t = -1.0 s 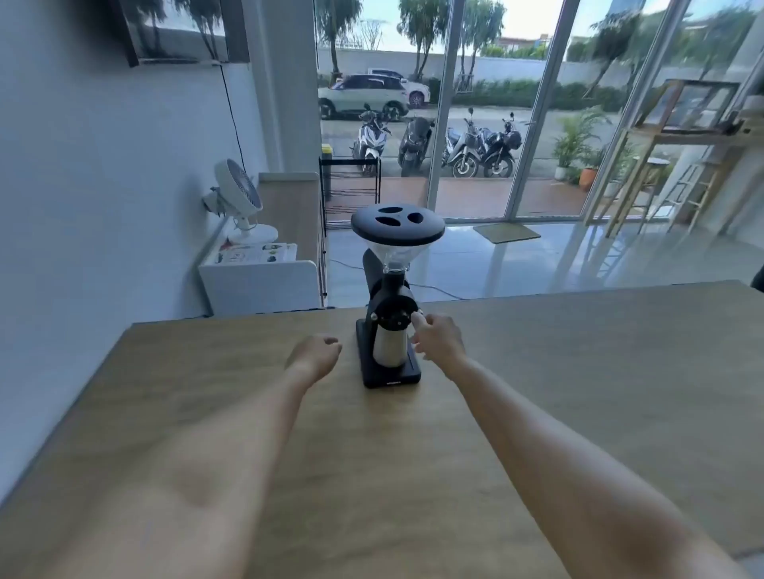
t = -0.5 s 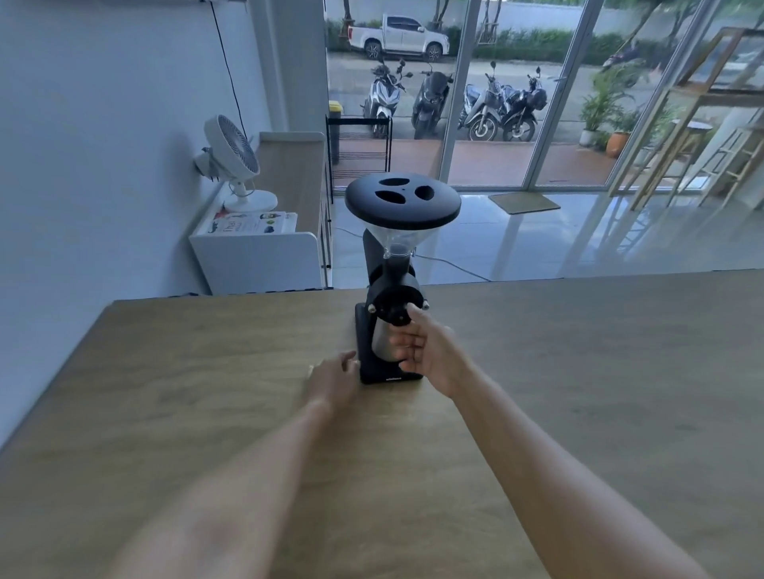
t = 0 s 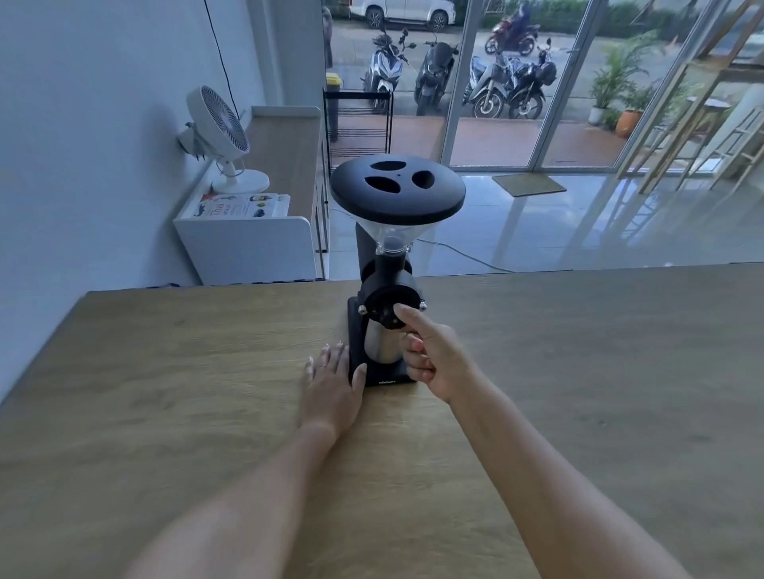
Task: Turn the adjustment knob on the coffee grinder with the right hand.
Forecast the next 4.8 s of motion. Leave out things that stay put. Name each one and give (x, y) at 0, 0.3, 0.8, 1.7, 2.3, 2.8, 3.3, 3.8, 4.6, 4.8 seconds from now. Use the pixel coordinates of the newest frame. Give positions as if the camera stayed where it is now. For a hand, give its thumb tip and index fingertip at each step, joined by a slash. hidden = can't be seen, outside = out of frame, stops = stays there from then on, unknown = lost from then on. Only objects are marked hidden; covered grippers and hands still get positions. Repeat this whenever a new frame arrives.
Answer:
right hand: (395, 308)/(407, 329) (393, 309)/(411, 328) (388, 309)/(405, 327) (386, 309)/(409, 326) (383, 309)/(394, 323) (391, 301)/(391, 326) (393, 303)/(390, 321) (391, 305)/(399, 326) (390, 304)/(393, 326) (400, 306)/(379, 323)

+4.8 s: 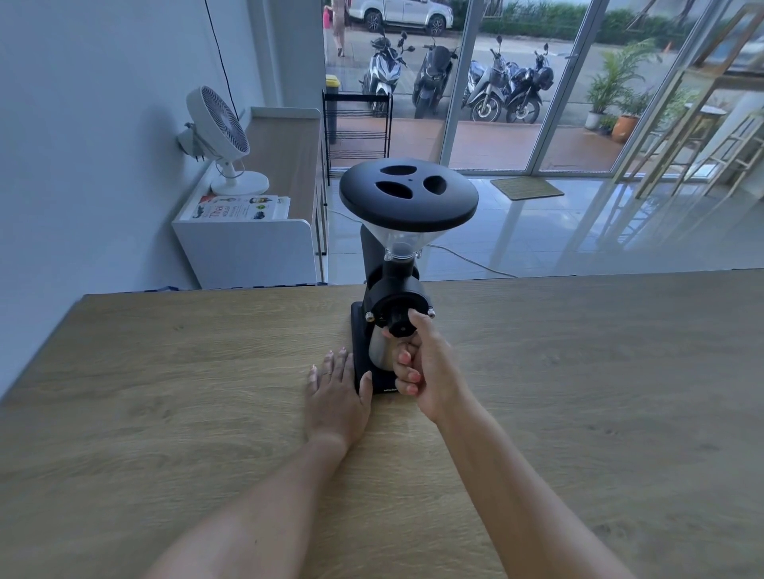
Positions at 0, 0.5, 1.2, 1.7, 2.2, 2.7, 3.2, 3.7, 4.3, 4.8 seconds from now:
right hand: (408, 313)/(386, 329) (400, 310)/(389, 336) (396, 310)/(392, 335) (393, 312)/(402, 337) (405, 312)/(394, 331) (400, 310)/(393, 332) (400, 311)/(400, 332) (397, 312)/(412, 338) (393, 311)/(405, 336) (391, 314)/(400, 331)

